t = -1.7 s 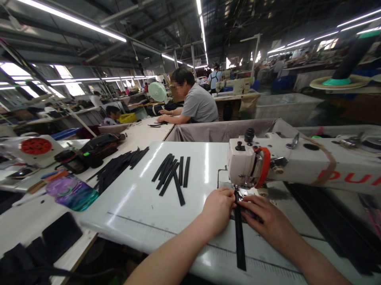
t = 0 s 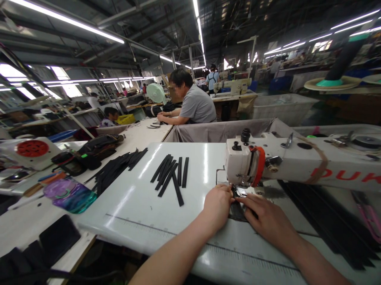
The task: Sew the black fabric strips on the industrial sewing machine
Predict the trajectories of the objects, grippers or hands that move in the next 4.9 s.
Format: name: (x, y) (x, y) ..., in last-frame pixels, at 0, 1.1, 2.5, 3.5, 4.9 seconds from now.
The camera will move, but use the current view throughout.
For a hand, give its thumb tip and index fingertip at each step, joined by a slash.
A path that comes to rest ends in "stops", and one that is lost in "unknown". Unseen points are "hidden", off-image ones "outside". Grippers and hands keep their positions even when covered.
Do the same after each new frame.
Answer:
black fabric strip: (233, 195) hidden (187, 181) stops
black fabric strip: hidden hidden (240, 231) (239, 222) (235, 194)
left hand: (234, 197)/(236, 202) (240, 196)/(231, 184) (233, 198)/(235, 203) stops
right hand: (248, 207)/(236, 200) (274, 198)/(270, 199) (246, 216)/(233, 206) (250, 211)/(235, 206) (250, 207)/(235, 200)

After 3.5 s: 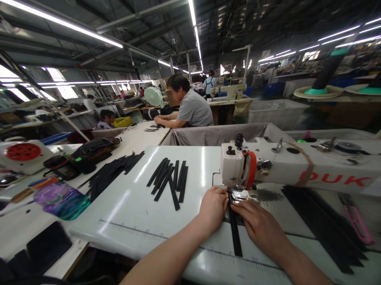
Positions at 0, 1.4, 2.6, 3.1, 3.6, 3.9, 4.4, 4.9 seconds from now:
black fabric strip: (235, 226) (230, 197) (229, 218) (232, 221) (234, 221) (234, 215) (232, 202) (230, 194)
left hand: (228, 198)/(230, 204) (230, 199)/(232, 206) (232, 213)/(227, 216) (233, 218)/(226, 220) (234, 217)/(227, 219) (231, 208)/(229, 212) (231, 200)/(232, 205) (231, 199)/(232, 204)
right hand: (245, 213)/(230, 210) (245, 210)/(231, 203) (241, 218)/(234, 220) (238, 221)/(232, 222) (239, 218)/(235, 220) (240, 215)/(234, 216) (241, 214)/(233, 214) (238, 209)/(230, 202)

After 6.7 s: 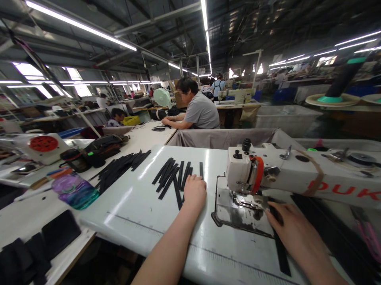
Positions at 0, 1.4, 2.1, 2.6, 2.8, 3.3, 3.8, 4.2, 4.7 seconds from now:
black fabric strip: (201, 174) (195, 182) stops
black fabric strip: (280, 244) (237, 226) (236, 226) (237, 224) (237, 220) (235, 214) (234, 203) (234, 199) (234, 199)
left hand: (205, 187)/(212, 189) (229, 202)/(230, 202) (232, 204)/(234, 209) (233, 206)/(235, 208) stops
right hand: (271, 210)/(271, 205) (248, 229)/(229, 218) (246, 226)/(230, 213) (246, 227)/(233, 218) (244, 225)/(233, 217) (250, 228)/(239, 229) (247, 219)/(235, 212) (245, 216)/(234, 203) (246, 216)/(233, 204)

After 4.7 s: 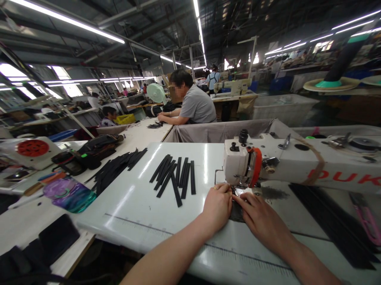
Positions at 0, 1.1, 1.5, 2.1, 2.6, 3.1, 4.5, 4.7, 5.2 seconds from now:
black fabric strip: (233, 192) (233, 193) (232, 192) (233, 192) (229, 187) (237, 230) stops
left hand: (232, 196)/(234, 199) (232, 199)/(234, 200) (232, 197)/(233, 198) (230, 194)/(233, 196) (225, 184)/(226, 189) (233, 204)/(233, 208) (235, 203)/(235, 207) stops
right hand: (245, 208)/(232, 197) (245, 209)/(234, 199) (246, 208)/(234, 200) (246, 209)/(235, 201) (247, 209)/(235, 201) (242, 213)/(234, 208) (242, 211)/(234, 208) (242, 212)/(234, 211) (242, 213)/(236, 216)

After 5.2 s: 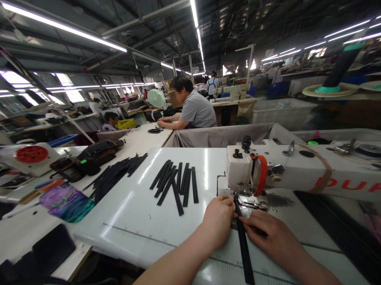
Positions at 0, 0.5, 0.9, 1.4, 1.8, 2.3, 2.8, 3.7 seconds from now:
black fabric strip: (243, 241) (239, 221) (236, 205) (236, 199) (236, 198) (235, 198) (232, 194) (226, 176)
left hand: (237, 211)/(239, 215) (236, 206)/(237, 210) (235, 206)/(238, 210) (236, 207)/(238, 213) (237, 205)/(240, 212) (236, 205)/(239, 211) (229, 191)/(231, 189) (228, 186)/(224, 181)
right hand: (246, 222)/(241, 225) (246, 233)/(252, 246) (247, 219)/(240, 218) (246, 216)/(238, 211) (247, 215)/(238, 208) (246, 215)/(238, 207) (247, 218)/(240, 208) (249, 222)/(241, 213)

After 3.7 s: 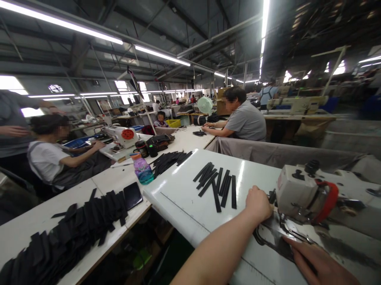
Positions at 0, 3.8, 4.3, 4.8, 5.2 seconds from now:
black fabric strip: (272, 196) (295, 266) (292, 261) (284, 266) outside
left hand: (273, 207)/(268, 200) outside/(315, 283) (324, 280)/(308, 273) outside (295, 276)/(289, 276)
right hand: (295, 254)/(285, 241) outside unknown

